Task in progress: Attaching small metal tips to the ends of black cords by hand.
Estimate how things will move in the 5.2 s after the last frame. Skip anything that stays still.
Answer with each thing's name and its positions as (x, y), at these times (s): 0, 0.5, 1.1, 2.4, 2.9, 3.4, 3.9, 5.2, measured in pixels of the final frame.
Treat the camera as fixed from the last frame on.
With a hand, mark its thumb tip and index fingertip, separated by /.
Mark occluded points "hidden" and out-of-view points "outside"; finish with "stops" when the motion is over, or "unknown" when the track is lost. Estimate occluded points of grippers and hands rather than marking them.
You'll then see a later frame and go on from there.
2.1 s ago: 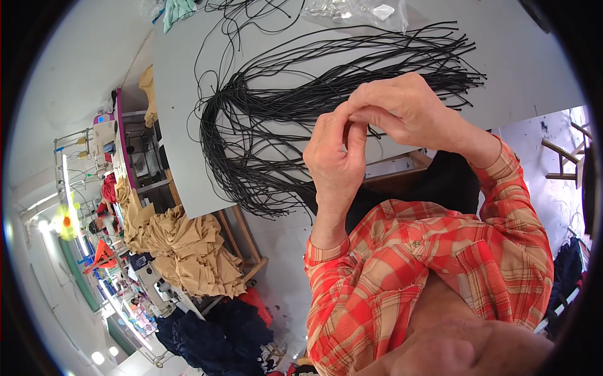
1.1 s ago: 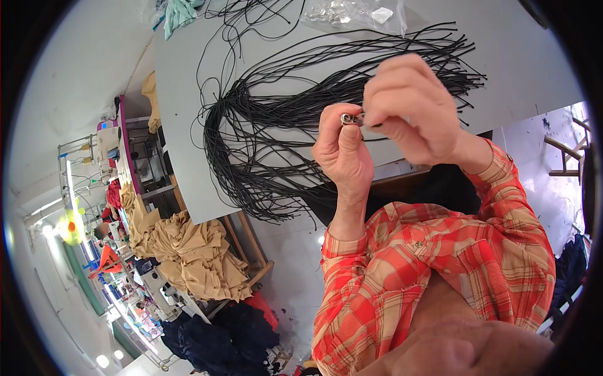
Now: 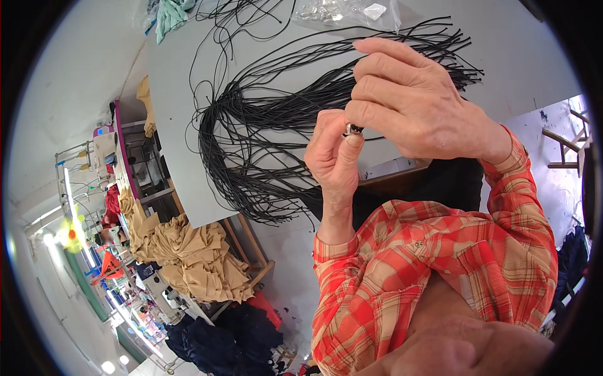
small silver metal cord tip: (351, 129) (344, 134) (356, 124) (357, 125) (364, 122) (359, 120) (355, 120) (343, 127)
thin black cord: (360, 130) (362, 138) (368, 122) (364, 128) (356, 131) (350, 133) (361, 114) (353, 129)
left hand: (363, 134)/(357, 115) (352, 131)/(351, 122) (362, 128)/(361, 115) (367, 130)/(360, 116) (373, 129)/(364, 116) (368, 126)/(357, 111) (365, 121)/(352, 107) (348, 128)/(343, 114)
right hand: (372, 117)/(362, 107) (361, 126)/(360, 117) (368, 115)/(372, 105) (372, 123)/(371, 114) (375, 115)/(375, 108) (372, 113)/(370, 105) (371, 113)/(370, 103) (360, 126)/(360, 119)

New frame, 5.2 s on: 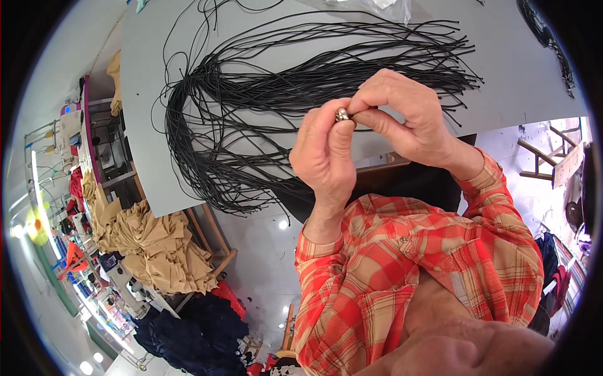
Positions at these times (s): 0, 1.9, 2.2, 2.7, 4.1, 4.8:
small silver metal cord tip: (342, 115) (334, 110) (339, 114) (354, 113) (360, 122) (363, 127)
left hand: (349, 116)/(343, 100) (333, 115)/(342, 99) (340, 119)/(343, 101) (363, 116)/(347, 94) (367, 126)/(353, 110) (373, 128)/(358, 112)
right hand: (362, 115)/(364, 108) (355, 108)/(355, 99) (352, 104)/(356, 97) (365, 106)/(369, 99) (366, 129)/(367, 117) (371, 128)/(374, 117)

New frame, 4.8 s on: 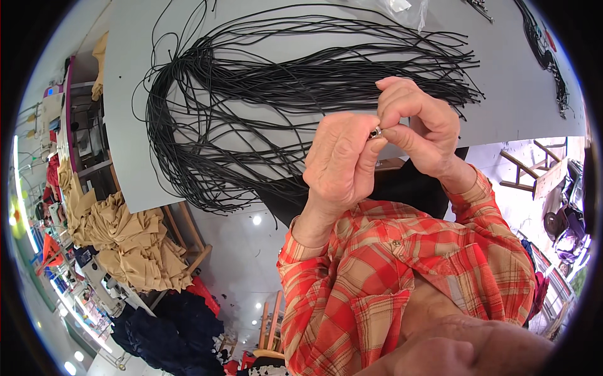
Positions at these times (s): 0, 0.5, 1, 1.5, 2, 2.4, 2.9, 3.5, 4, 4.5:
small silver metal cord tip: (375, 133) (321, 117) (321, 116) (329, 114) (345, 115) (363, 119) (365, 119) (367, 120) (370, 126) (307, 120)
thin black cord: hidden (338, 123) (333, 119) (335, 118) (354, 118) (354, 129) (359, 128) (362, 129) (364, 134) (332, 130)
left hand: (384, 134)/(371, 116) (309, 125)/(327, 105) (302, 120)/(324, 107) (316, 115)/(333, 100) (343, 122)/(339, 103) (371, 120)/(355, 105) (372, 120)/(358, 103) (374, 120)/(361, 103) (377, 126)/(364, 110) (300, 130)/(312, 108)
right hand: (382, 134)/(386, 123) (361, 122)/(368, 111) (354, 115)/(358, 108) (354, 114)/(354, 106) (368, 107)/(368, 100) (368, 113)/(368, 107) (368, 116)/(365, 112) (375, 114)/(369, 113) (374, 119)/(372, 115) (387, 119)/(376, 122)

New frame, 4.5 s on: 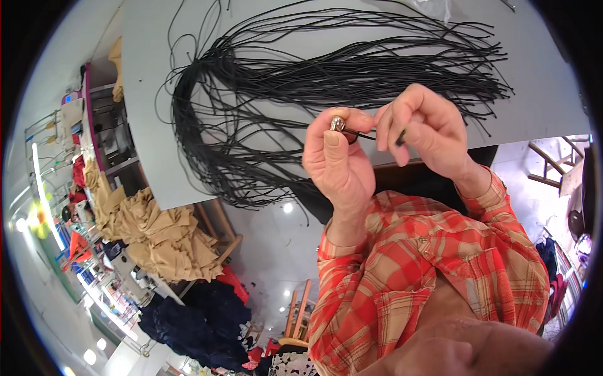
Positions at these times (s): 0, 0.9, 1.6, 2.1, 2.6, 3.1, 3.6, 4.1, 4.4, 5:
small silver metal cord tip: (337, 124) (338, 129) (341, 129) (338, 136) (339, 138) (325, 151) (344, 178) (349, 202) (347, 204) (352, 203)
thin black cord: (363, 135) (358, 136) (353, 137) (350, 145) (353, 155) (339, 148) (371, 163) (381, 179) (383, 181) (372, 206)
left hand: (331, 136)/(342, 110) (322, 138)/(336, 118) (328, 136)/(345, 127) (325, 141)/(344, 134) (336, 156)/(342, 138) (322, 164)/(319, 141) (349, 201)/(342, 153) (369, 220)/(354, 182) (358, 224)/(355, 186) (361, 223)/(359, 183)
right hand: (419, 126)/(407, 126) (382, 133)/(390, 129) (377, 137)/(383, 133) (380, 129)/(384, 142) (382, 143)/(391, 150) (348, 159)/(350, 145) (354, 186)/(358, 173) (360, 207)/(369, 190) (361, 210)/(369, 195) (399, 197)/(403, 194)

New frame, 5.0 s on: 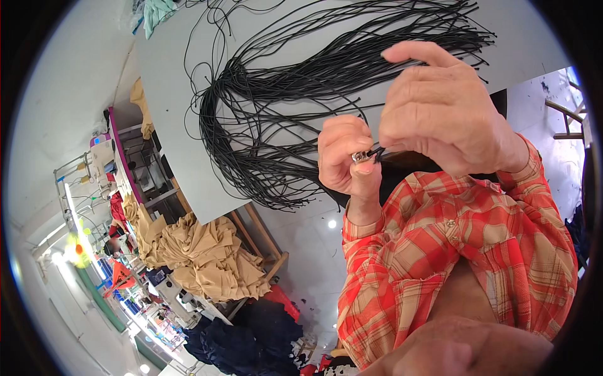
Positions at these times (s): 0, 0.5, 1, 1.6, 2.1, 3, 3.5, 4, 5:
small silver metal cord tip: (361, 156) (367, 147) (367, 139) (376, 128) (392, 118) (385, 115) (396, 129) (398, 120) (395, 117)
thin black cord: (377, 151) (373, 148) hidden hidden (385, 125) (394, 110) (401, 130) (409, 106) (401, 110)
left hand: (371, 169)/(365, 140) (382, 158)/(369, 130) (388, 140)/(372, 117) (393, 128)/(380, 117) (401, 125)/(386, 113) (399, 121)/(382, 114) (406, 131)/(392, 120) (409, 130)/(392, 120) (401, 129)/(383, 116)
right hand: (399, 136)/(398, 128) (389, 144)/(383, 124) (394, 147)/(389, 130) (398, 127)/(385, 117) (400, 109)/(398, 102) (401, 106)/(396, 102) (400, 121)/(398, 116) (412, 111)/(403, 103) (397, 124)/(382, 120)

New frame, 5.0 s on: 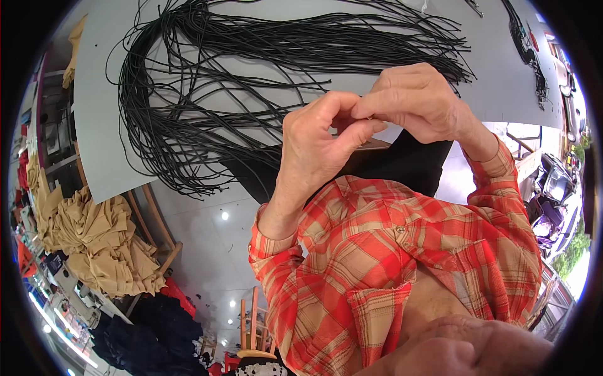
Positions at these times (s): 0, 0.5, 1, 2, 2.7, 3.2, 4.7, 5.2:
small silver metal cord tip: (374, 111) (371, 109) (378, 116) (377, 112) (284, 84) (315, 76) hidden hidden
thin black cord: (386, 106) (380, 106) (384, 114) (386, 111) (311, 91) (331, 62) (478, 99) hidden
left hand: (377, 126)/(360, 107) (380, 124)/(372, 105) (386, 125)/(377, 105) (385, 123)/(375, 104) (272, 90)/(287, 67) (310, 82)/(307, 61) (231, 5)/(234, 13) outside/(214, 4)
right hand: (377, 119)/(366, 109) (381, 117)/(374, 97) (386, 121)/(390, 104) (391, 111)/(390, 105) (337, 111)/(327, 86) (355, 67)/(343, 41) (494, 52)/(484, 34) unknown

